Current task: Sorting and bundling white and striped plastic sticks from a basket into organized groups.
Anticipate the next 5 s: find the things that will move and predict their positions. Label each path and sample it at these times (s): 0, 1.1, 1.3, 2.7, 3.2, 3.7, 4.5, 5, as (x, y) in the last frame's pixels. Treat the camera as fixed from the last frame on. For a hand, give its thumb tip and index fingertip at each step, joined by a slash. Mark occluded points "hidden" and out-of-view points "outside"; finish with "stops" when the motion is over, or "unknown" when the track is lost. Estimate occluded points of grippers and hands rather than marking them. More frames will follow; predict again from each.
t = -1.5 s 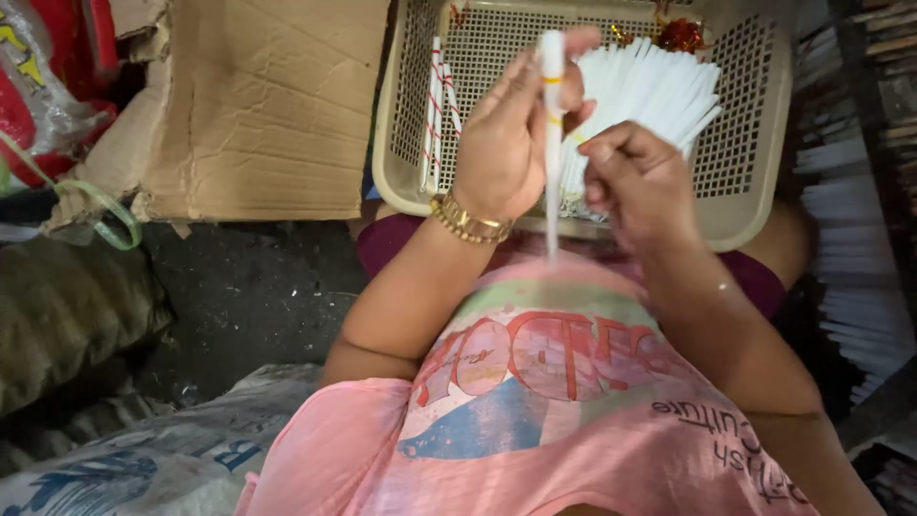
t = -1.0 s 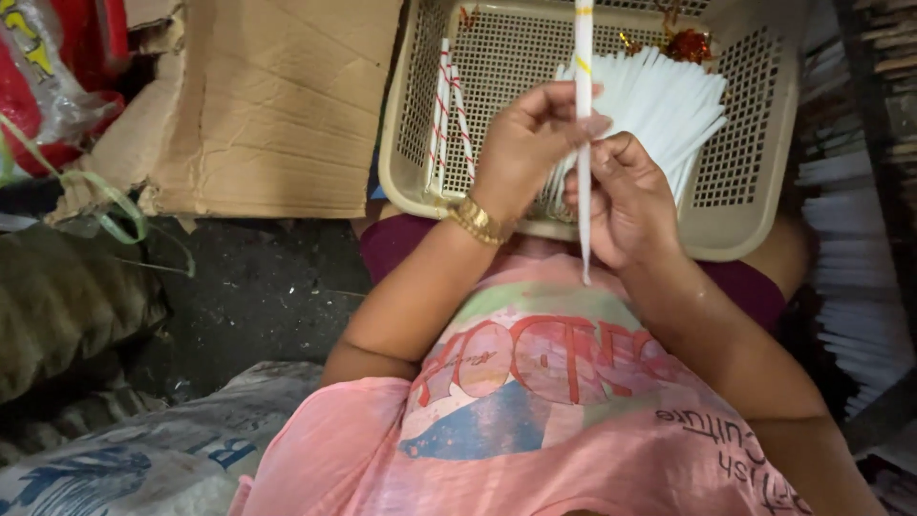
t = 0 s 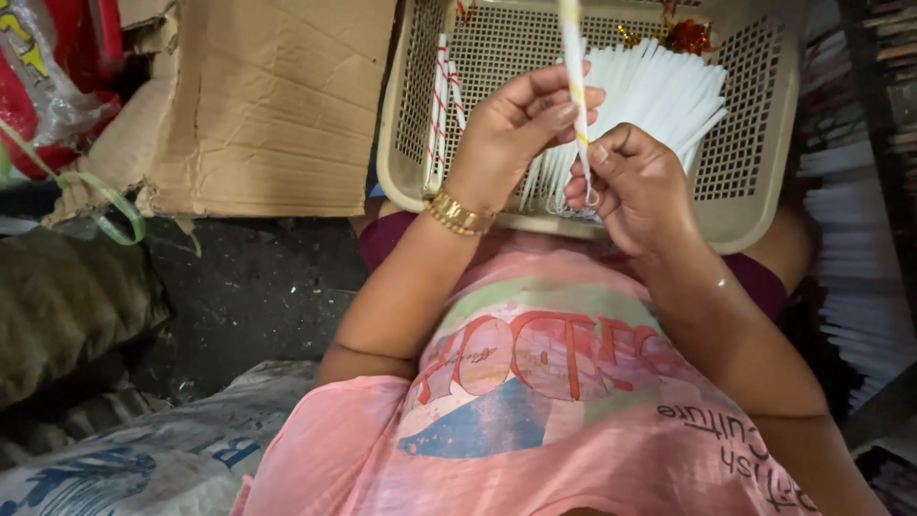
white stick with yellow spiral stripe: (576, 86) (486, 72) (491, 65) (489, 80) (513, 59) (454, 111) stops
white stick with yellow spiral stripe: hidden hidden hidden hidden hidden hidden (624, 128) (647, 143)
left hand: (576, 114)/(579, 80) (593, 160)/(572, 88) (599, 162)/(571, 86) (609, 151)/(610, 131) (528, 121)/(530, 101) (530, 133)/(520, 110) (615, 125)/(628, 80) (651, 151)/(662, 105)
right hand: (591, 150)/(598, 157) (623, 152)/(651, 165) (627, 153)/(651, 169) (634, 145)/(638, 162) unknown

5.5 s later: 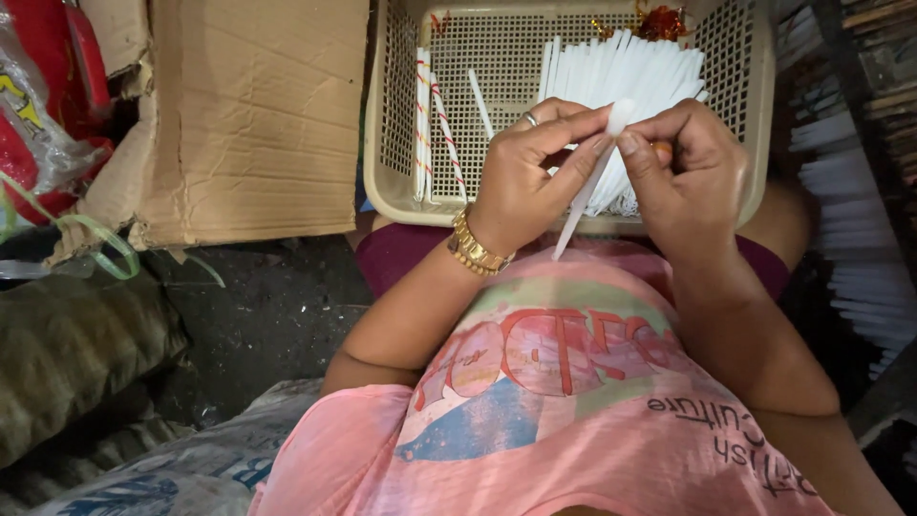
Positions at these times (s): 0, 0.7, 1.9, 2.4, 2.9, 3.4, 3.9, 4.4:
white stick with yellow spiral stripe: (592, 178) (582, 171) (537, 142) (561, 120) (568, 100) (555, 87) (558, 79) (502, 78)
left hand: (604, 143)/(611, 112) (608, 134)/(625, 86) (514, 39)/(552, 20) (562, 91)/(558, 56) (577, 104)/(576, 54) (558, 103)/(561, 52) (589, 140)/(577, 65) (597, 162)/(577, 81)
right hand: (625, 131)/(635, 144) (654, 120)/(655, 129) (570, 153)/(572, 161) (574, 145)/(581, 151) (578, 141)/(586, 147) (578, 144)/(585, 150) (600, 137)/(605, 142) (622, 144)/(641, 153)

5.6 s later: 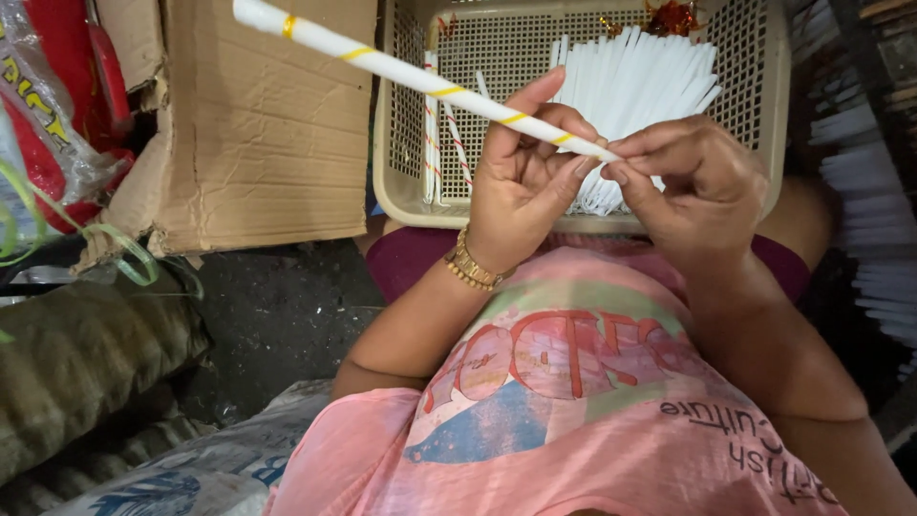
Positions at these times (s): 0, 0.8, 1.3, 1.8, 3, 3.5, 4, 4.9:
white stick with yellow spiral stripe: (427, 83) (410, 127) (515, 68) (433, 107) hidden hidden hidden hidden
white stick with yellow spiral stripe: (483, 87) (483, 87) (483, 87) (483, 87) (654, 141) (623, 187) (607, 191) (579, 156)
left hand: (588, 165)/(557, 80) (600, 185)/(607, 138) (585, 152)/(596, 110) (481, 128)/(462, 125) (641, 148)/(650, 101) (634, 149)/(646, 116) (638, 147)/(651, 92) (597, 99)/(608, 66)
right hand: (607, 160)/(642, 183) (618, 157)/(632, 176) (914, 115)/outside outside/(912, 212) (662, 127)/(677, 135) (649, 134)/(666, 135) (664, 123)/(671, 132) (633, 130)/(629, 140)

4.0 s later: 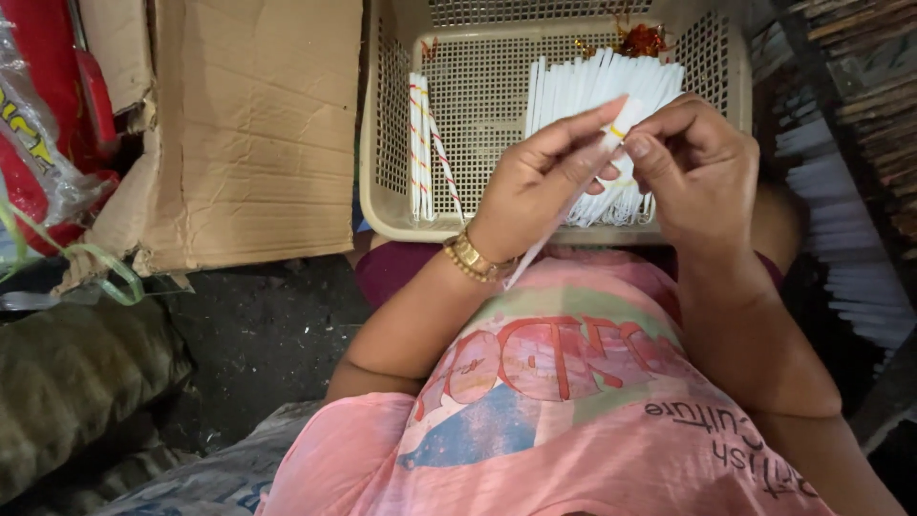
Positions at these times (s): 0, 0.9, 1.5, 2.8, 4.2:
white stick with yellow spiral stripe: (573, 193) (550, 162) (549, 128) (519, 105) (450, 147)
left hand: (606, 155)/(616, 104) (567, 112)/(576, 81) (560, 134)/(545, 100) (557, 162)/(542, 103) (557, 173)/(492, 84)
right hand: (630, 133)/(638, 142) (603, 140)/(599, 150) (570, 160)/(574, 166) (577, 155)/(578, 162) (584, 176)/(584, 167)

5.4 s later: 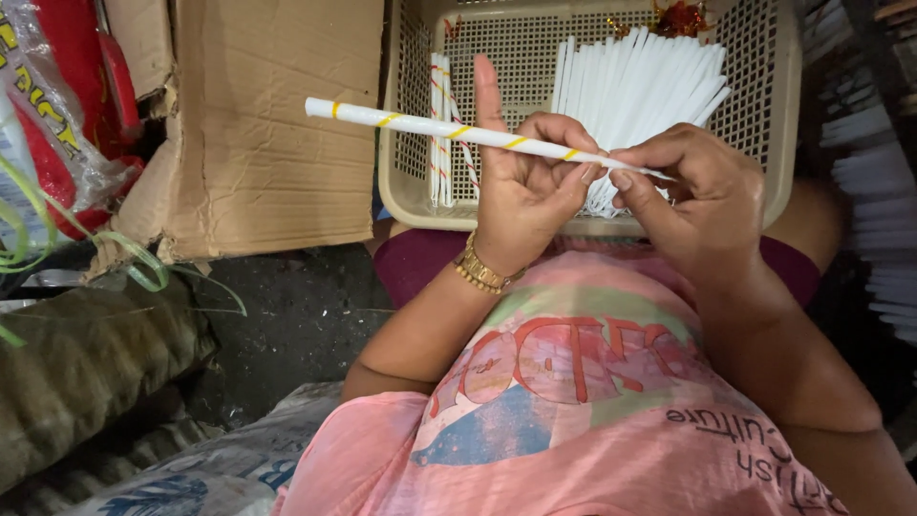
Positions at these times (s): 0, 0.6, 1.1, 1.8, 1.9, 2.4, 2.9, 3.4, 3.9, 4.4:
white stick with yellow spiral stripe: (480, 136) (477, 142) (454, 209) (463, 81) (447, 108) (473, 119) stops
plain white stick: hidden hidden hidden hidden hidden hidden (526, 109) (528, 53) (608, 49) (584, 80)
thin gold ribbon strip: hidden hidden hidden hidden hidden (616, 19) (616, 19) (622, 41) (630, 71) (651, 115)
left hand: (591, 166)/(480, 68) (588, 162)/(547, 71) (603, 185)/(605, 133) (478, 135)/(460, 143) (448, 161)/(439, 171) (559, 123)/(546, 88) (535, 107)/(533, 109) (537, 69)/(532, 59) (630, 91)/(626, 57) (606, 120)/(603, 121)
right hand: (614, 169)/(618, 162) (621, 163)/(626, 155) (626, 153)/(627, 159) (678, 138)/(675, 94) (647, 146)/(653, 114) (662, 128)/(652, 115) (663, 7)/outside (620, 51)/(607, 51) (630, 80)/(643, 64) (706, 125)/(726, 117)

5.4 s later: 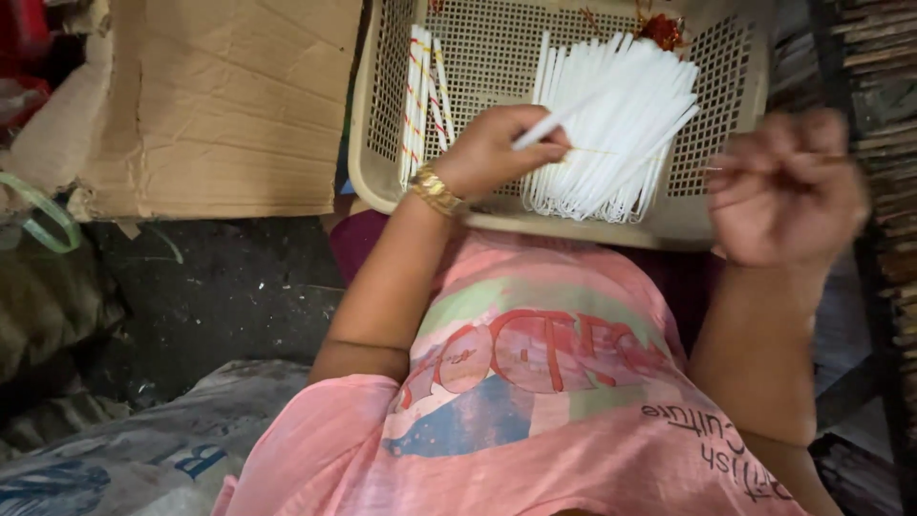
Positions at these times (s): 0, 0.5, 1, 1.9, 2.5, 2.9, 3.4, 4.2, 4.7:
plain white stick: (559, 118) (389, 79) (529, 104) (354, 46) (493, 106) (628, 187) (597, 135) (629, 151) (647, 160)
thin gold ribbon strip: (630, 155) (586, 115) (576, 155) (552, 174) (566, 141) (643, 149) (618, 123) (639, 161) (627, 117)
left hand: (564, 151)/(565, 148) (423, 80)/(425, 77) (531, 140)/(526, 137) (385, 49)/(386, 27) (489, 137)/(482, 138) (594, 209)/(594, 198) (568, 168)/(569, 173) (619, 168)/(627, 125) (637, 181)/(649, 145)

